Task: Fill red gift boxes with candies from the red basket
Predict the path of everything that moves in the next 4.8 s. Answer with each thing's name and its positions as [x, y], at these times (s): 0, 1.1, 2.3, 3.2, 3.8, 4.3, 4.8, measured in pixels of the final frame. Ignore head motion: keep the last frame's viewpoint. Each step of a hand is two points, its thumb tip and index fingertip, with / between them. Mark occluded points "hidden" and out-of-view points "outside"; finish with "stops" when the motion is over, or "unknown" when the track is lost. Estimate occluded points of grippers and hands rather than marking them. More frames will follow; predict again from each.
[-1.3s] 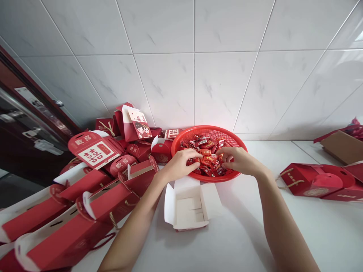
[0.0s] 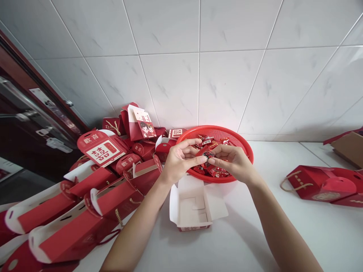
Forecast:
left hand: [209, 159]/[202, 143] [206, 160]/[208, 153] [200, 149]/[199, 149] [200, 149]/[199, 144] stops
right hand: [207, 159]/[210, 160] [216, 157]/[212, 157] [228, 148]/[219, 136] [229, 136]/[231, 139] [223, 143]/[218, 140] [216, 148]/[209, 146] [222, 144]/[217, 139]

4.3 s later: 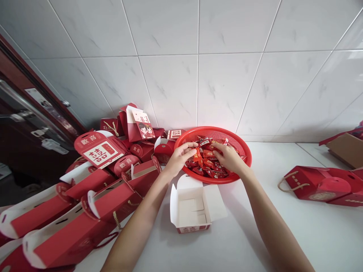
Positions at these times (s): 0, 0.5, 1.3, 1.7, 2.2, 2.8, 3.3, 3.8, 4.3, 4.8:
red snack packet with yellow characters: hidden [210, 141] [195, 144] stops
dark red packet with white heart: hidden [222, 162] [222, 162] [222, 162] [222, 162] [222, 162] [222, 162] [222, 162] [222, 162] [215, 164]
left hand: [199, 150]/[199, 146] [199, 150]/[198, 145] [188, 142]/[187, 144] stops
right hand: [215, 149]/[208, 147] [221, 145]/[216, 141] [222, 147]/[218, 143] [210, 164]/[203, 159] [216, 152]/[213, 148] [221, 164]/[212, 160] [216, 158]/[219, 165] [230, 148]/[221, 144] [232, 153]/[226, 153] [215, 162]/[214, 159]

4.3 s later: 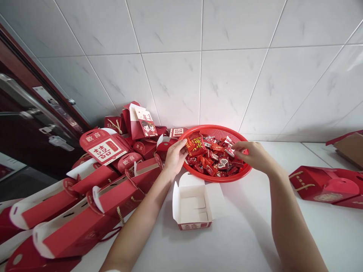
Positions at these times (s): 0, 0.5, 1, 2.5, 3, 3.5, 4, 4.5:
red snack packet with yellow characters: [195, 144] [196, 144] [196, 144] [198, 153] [195, 150] [194, 149] [194, 146] [194, 146]
dark red packet with white heart: [223, 162] [217, 162] [217, 154] [203, 144] [202, 142] [200, 141] [194, 137] [195, 137]
left hand: [188, 139]/[186, 141] [188, 140]/[187, 141] [189, 140]/[188, 141] [197, 144]/[195, 145] [194, 142]/[193, 145] [193, 141]/[192, 143] [189, 140]/[186, 142] [189, 140]/[187, 142]
right hand: [235, 151]/[228, 151] [217, 161]/[216, 158] [216, 157]/[214, 146] [225, 142]/[223, 140] [221, 171]/[213, 171] [231, 155]/[220, 149] [237, 153]/[227, 154] [223, 162]/[215, 165]

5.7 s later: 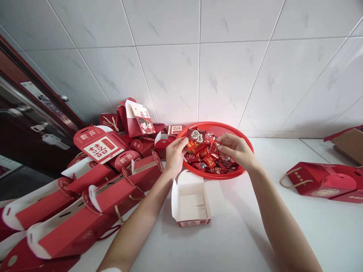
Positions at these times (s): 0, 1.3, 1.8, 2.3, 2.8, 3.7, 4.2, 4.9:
small red gift box with white interior: [192, 203] [192, 203] [192, 203] [192, 203] [192, 203] [192, 203] [188, 209] [194, 207]
red snack packet with yellow characters: [196, 147] [197, 154] [198, 155] [200, 162] [204, 172] [190, 210] [186, 210] [190, 214]
dark red packet with white heart: [197, 136] [206, 146] [207, 149] [207, 166] [186, 172] [178, 167] [179, 168] [180, 171]
small orange-red wrapped candy: hidden hidden [191, 143] [192, 154] [172, 154] [161, 151] [162, 151] [163, 154]
left hand: [190, 138]/[188, 139] [198, 144]/[197, 144] [199, 144]/[197, 146] [199, 157]/[199, 159] [183, 163]/[181, 162] [166, 155]/[169, 157] [168, 155]/[171, 157] [172, 157]/[172, 160]
right hand: [217, 148]/[217, 144] [222, 142]/[226, 138] [222, 141]/[223, 140] [214, 156]/[215, 152] [211, 163]/[214, 159] [198, 198]/[197, 203] [195, 201]/[193, 206] [193, 208]/[193, 212]

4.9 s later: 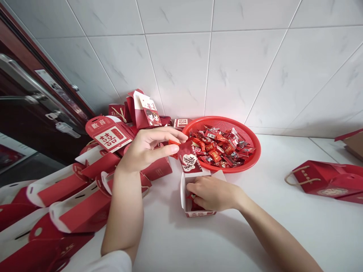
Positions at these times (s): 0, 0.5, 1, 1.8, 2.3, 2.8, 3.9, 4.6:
dark red packet with white heart: [189, 160] [189, 161] [190, 160] [196, 162] [203, 174] [192, 188] [190, 190] [190, 187]
small orange-red wrapped candy: [174, 143] [174, 143] [175, 142] [182, 146] [192, 156] [182, 154] [186, 156] [188, 157]
left hand: [182, 147]/[182, 149] [181, 148]/[182, 150] [184, 146]/[183, 149] [189, 149]/[188, 151] [198, 159]/[196, 165] [189, 153]/[189, 155] [192, 154]/[192, 158] [194, 156]/[194, 160]
right hand: [198, 197]/[198, 201] [196, 204]/[198, 207] [200, 187]/[198, 187] [203, 176]/[202, 170] [205, 168]/[201, 161] [199, 182]/[195, 188] [202, 187]/[195, 197] [200, 188]/[196, 194]

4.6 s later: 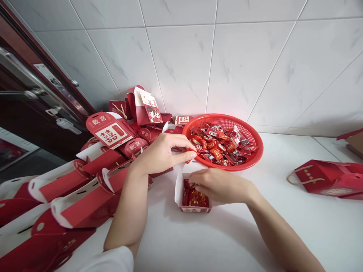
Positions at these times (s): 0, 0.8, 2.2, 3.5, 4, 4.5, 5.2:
small red gift box with white interior: [196, 194] [196, 194] [205, 201] [204, 199] [204, 198] [206, 198] [208, 202]
small orange-red wrapped candy: [189, 155] [199, 181] hidden hidden hidden hidden hidden
left hand: [196, 154]/[196, 158] [188, 167]/[183, 171] [194, 174]/[194, 180] [196, 189]/[199, 188] [197, 179]/[199, 168] [198, 187]/[197, 191] [204, 198]/[202, 191]
right hand: [201, 186]/[197, 192] [203, 182]/[200, 184] [216, 194]/[216, 207] [217, 194]/[224, 202] [213, 221]/[227, 208] unknown

